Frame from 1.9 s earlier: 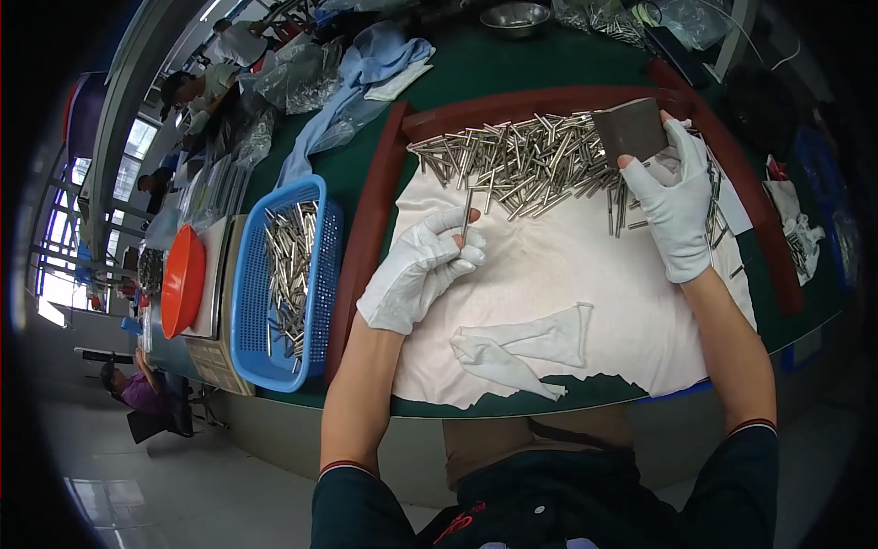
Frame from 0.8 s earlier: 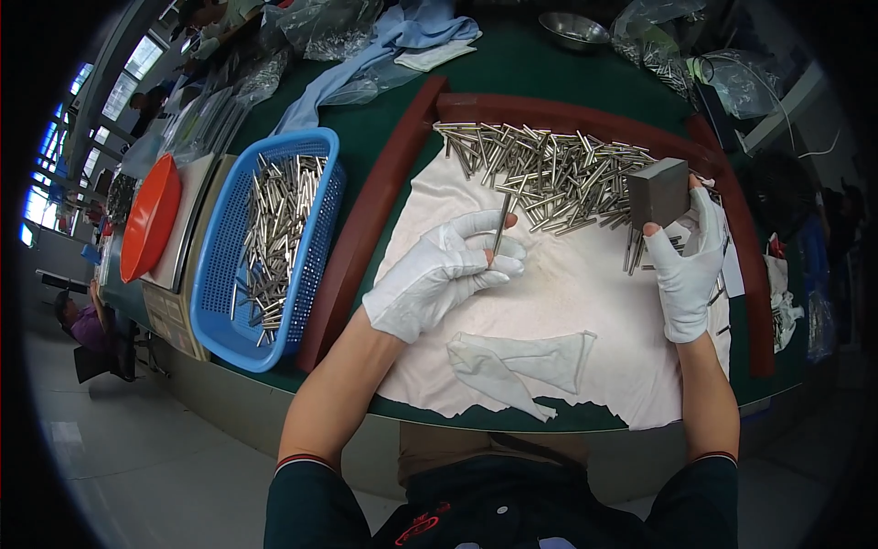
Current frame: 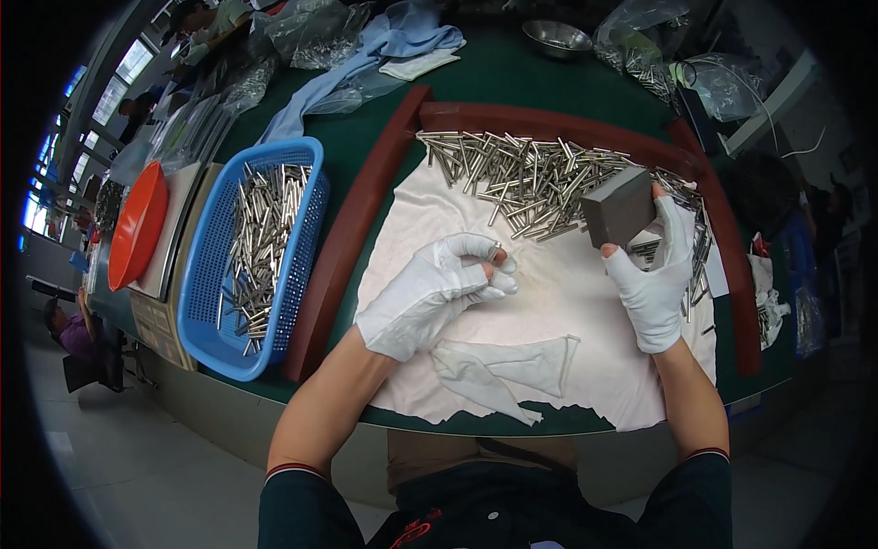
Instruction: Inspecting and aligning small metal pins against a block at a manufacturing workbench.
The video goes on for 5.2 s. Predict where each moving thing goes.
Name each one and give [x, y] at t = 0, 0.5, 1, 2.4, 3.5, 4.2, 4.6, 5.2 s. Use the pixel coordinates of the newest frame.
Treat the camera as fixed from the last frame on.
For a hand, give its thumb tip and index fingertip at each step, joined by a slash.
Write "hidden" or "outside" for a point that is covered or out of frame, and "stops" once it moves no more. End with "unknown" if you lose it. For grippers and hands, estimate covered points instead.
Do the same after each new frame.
gray sanding block: [619, 207] [579, 244] [562, 248] [558, 249] [564, 244] [563, 247] [562, 244] [563, 253]
small metal pin: [494, 255] [516, 256] [514, 268] [524, 286] [528, 283] [523, 273] stops
left hand: [491, 269]/[495, 253] [497, 275]/[517, 260] [512, 279]/[528, 250] [525, 298]/[539, 256] [520, 294]/[541, 249] [517, 289]/[544, 261] [498, 287]/[529, 244] [507, 291]/[536, 256]
right hand: [598, 248]/[649, 187] [566, 297]/[618, 211] [559, 294]/[598, 207] [549, 300]/[600, 211] [551, 294]/[611, 209] [545, 292]/[599, 211] [552, 292]/[604, 211] [553, 299]/[602, 218]

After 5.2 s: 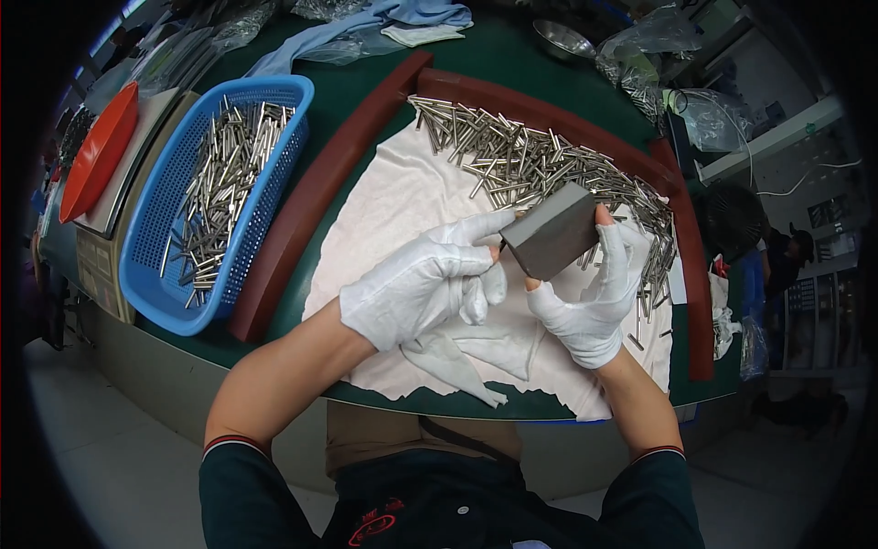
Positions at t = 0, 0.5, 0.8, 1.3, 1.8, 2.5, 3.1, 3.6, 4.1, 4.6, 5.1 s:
gray sanding block: [550, 232] [549, 229] [549, 233] [549, 221] [549, 237] [541, 229] [546, 239] [585, 209] [542, 235] [541, 227] [548, 227]
small metal pin: [502, 244] [501, 244] [501, 246] [517, 268] [501, 248] [501, 257] [496, 252] [522, 256] [501, 261] [499, 254] [501, 252]
left hand: [494, 259]/[520, 232] [485, 252]/[517, 224] [492, 260]/[519, 240] [519, 279]/[531, 275] [493, 254]/[515, 234] [496, 272]/[514, 255] [492, 254]/[510, 254] [505, 284]/[516, 246] [510, 273]/[516, 236] [497, 272]/[515, 236] [507, 264]/[514, 222]
right hand: [530, 277]/[597, 203] [524, 273]/[600, 201] [525, 280]/[601, 205] [522, 274]/[599, 198] [529, 279]/[597, 205] [524, 276]/[594, 202] [527, 283]/[594, 211] [545, 263]/[629, 185] [528, 288]/[585, 200] [531, 274]/[582, 198] [533, 273]/[594, 202]

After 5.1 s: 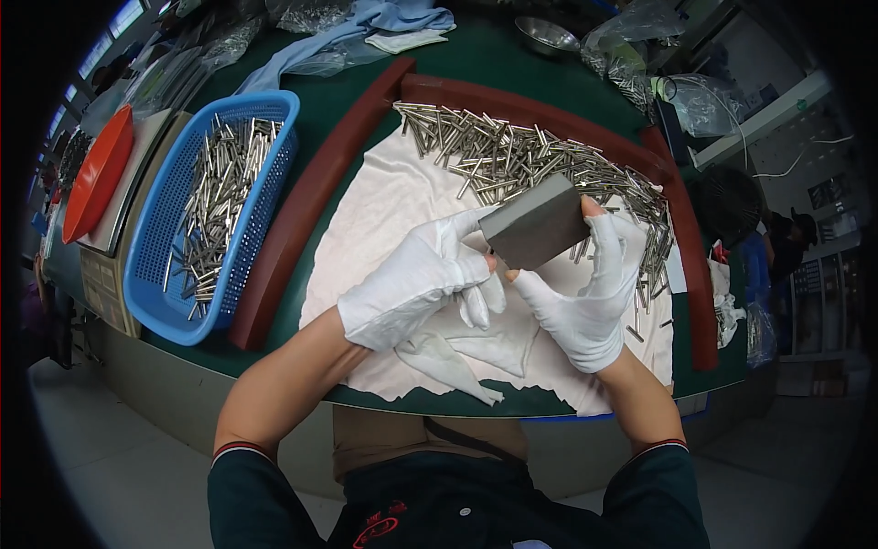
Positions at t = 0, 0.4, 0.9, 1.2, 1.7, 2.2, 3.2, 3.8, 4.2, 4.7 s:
gray sanding block: [534, 224] [534, 221] [537, 221] [531, 218] [592, 186] [628, 174] [642, 166] stops
small metal pin: [490, 251] [491, 246] [491, 247] [485, 250] [494, 235] [410, 212] hidden hidden hidden hidden
left hand: [494, 262]/[502, 221] [483, 259]/[508, 223] [482, 256]/[504, 219] [475, 260]/[501, 217] [473, 251]/[502, 214] [388, 209]/[388, 204] [373, 176]/[384, 166] [544, 200]/[541, 192] [548, 196]/[543, 190] [543, 201]/[536, 195]
right hand: [523, 271]/[577, 195] [511, 274]/[576, 192] [514, 267]/[588, 197] [512, 268]/[579, 193] [558, 222]/[627, 178] [596, 193]/[655, 175] [616, 175]/[660, 173] stops

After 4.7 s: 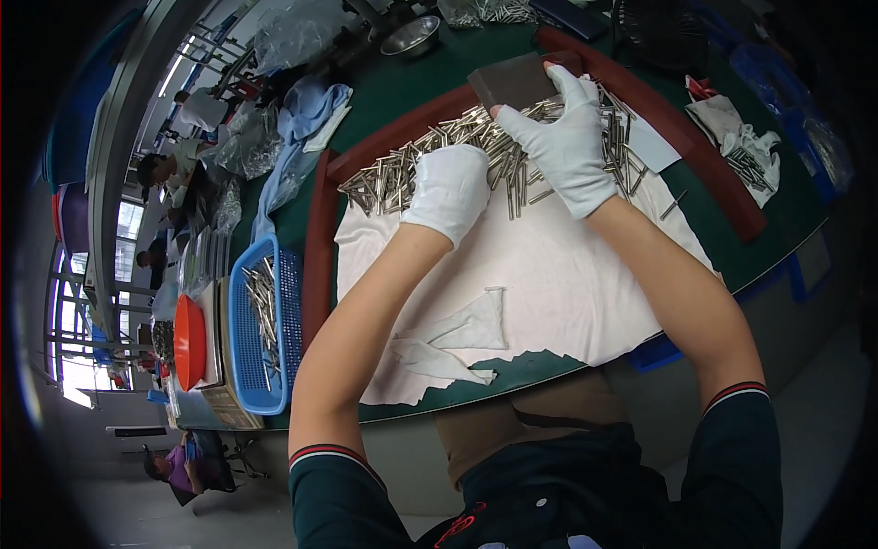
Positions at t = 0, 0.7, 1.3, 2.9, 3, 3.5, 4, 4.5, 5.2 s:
gray sanding block: [512, 84] [509, 92] [495, 122] [432, 213] [432, 214] [418, 220] [419, 217] [420, 222] [416, 214]
small metal pin: hidden [399, 221] [379, 229] [405, 243] [406, 244] [433, 263] [422, 261] [416, 262] [432, 269]
left hand: [473, 178]/[466, 177] [386, 232]/[400, 223] [369, 246]/[387, 232] [396, 261]/[411, 215] [397, 262]/[411, 217] [420, 270]/[439, 237] [411, 271]/[427, 232] [408, 271]/[421, 229] [423, 278]/[441, 263]
right hand: [490, 117]/[546, 69] [490, 126]/[537, 77] [488, 157]/[514, 97] [462, 252]/[432, 170] [462, 254]/[431, 172] [447, 261]/[417, 175] [446, 264]/[419, 175] [447, 264]/[420, 176] [445, 261]/[424, 168]

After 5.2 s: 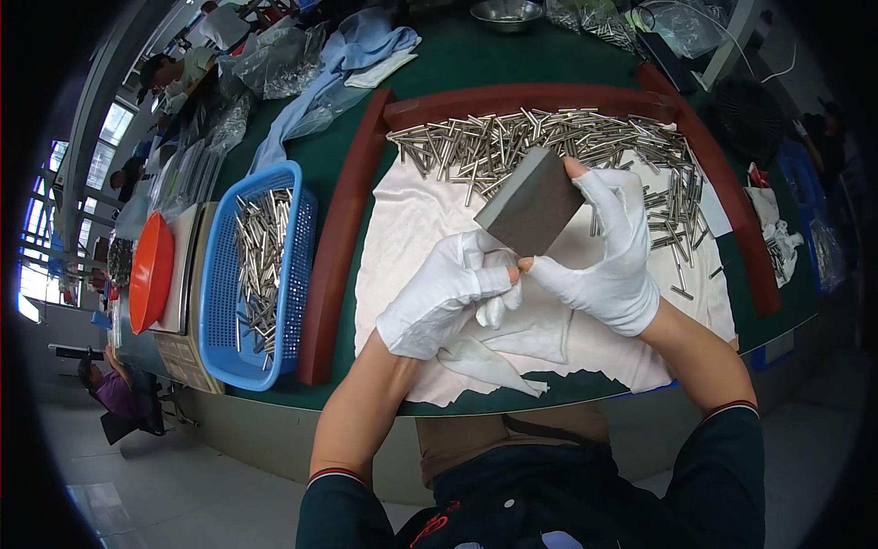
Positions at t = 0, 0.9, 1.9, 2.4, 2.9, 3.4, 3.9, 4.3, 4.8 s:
small metal pin: [519, 265] [507, 247] [507, 247] [507, 250] [502, 249] [501, 249] [499, 255] [492, 239] [507, 246]
left hand: [516, 274]/[521, 260] [501, 256]/[514, 209] [493, 264]/[515, 215] [502, 258]/[515, 224] [494, 264]/[518, 217] [485, 260]/[512, 220] [487, 269]/[515, 220] [470, 251]/[509, 207] [496, 263]/[518, 220]

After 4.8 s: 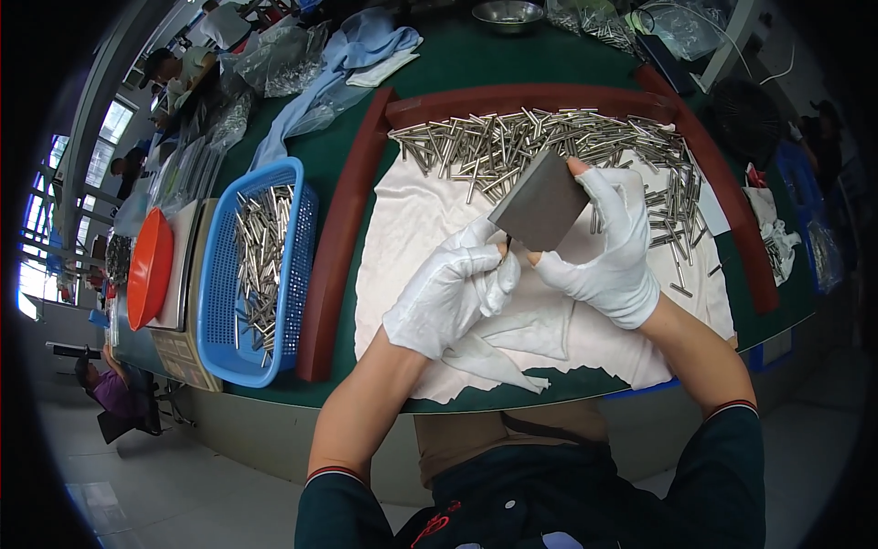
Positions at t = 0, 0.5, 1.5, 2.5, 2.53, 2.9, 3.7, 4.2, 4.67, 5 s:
gray sanding block: [539, 200] [546, 198] [541, 204] [562, 209] [562, 206] [571, 203] [556, 198] [561, 197] [566, 198] [551, 198]
small metal pin: [508, 242] [525, 262] [513, 248] [510, 222] [507, 219] [514, 218] [519, 236] [517, 231] [522, 218] [520, 235]
left hand: [497, 259]/[518, 217] [512, 264]/[530, 232] [505, 252]/[519, 208] [508, 260]/[512, 196] [505, 256]/[509, 194] [512, 257]/[512, 193] [513, 262]/[517, 196] [508, 248]/[521, 195] [512, 256]/[520, 200] [509, 258]/[520, 208]
right hand: [535, 249]/[570, 157] [542, 247]/[583, 151] [544, 252]/[572, 162] [556, 245]/[593, 180] [560, 242]/[594, 179] [557, 245]/[609, 182] [544, 250]/[590, 169] [550, 243]/[601, 170] [570, 243]/[595, 149] [562, 247]/[567, 158]

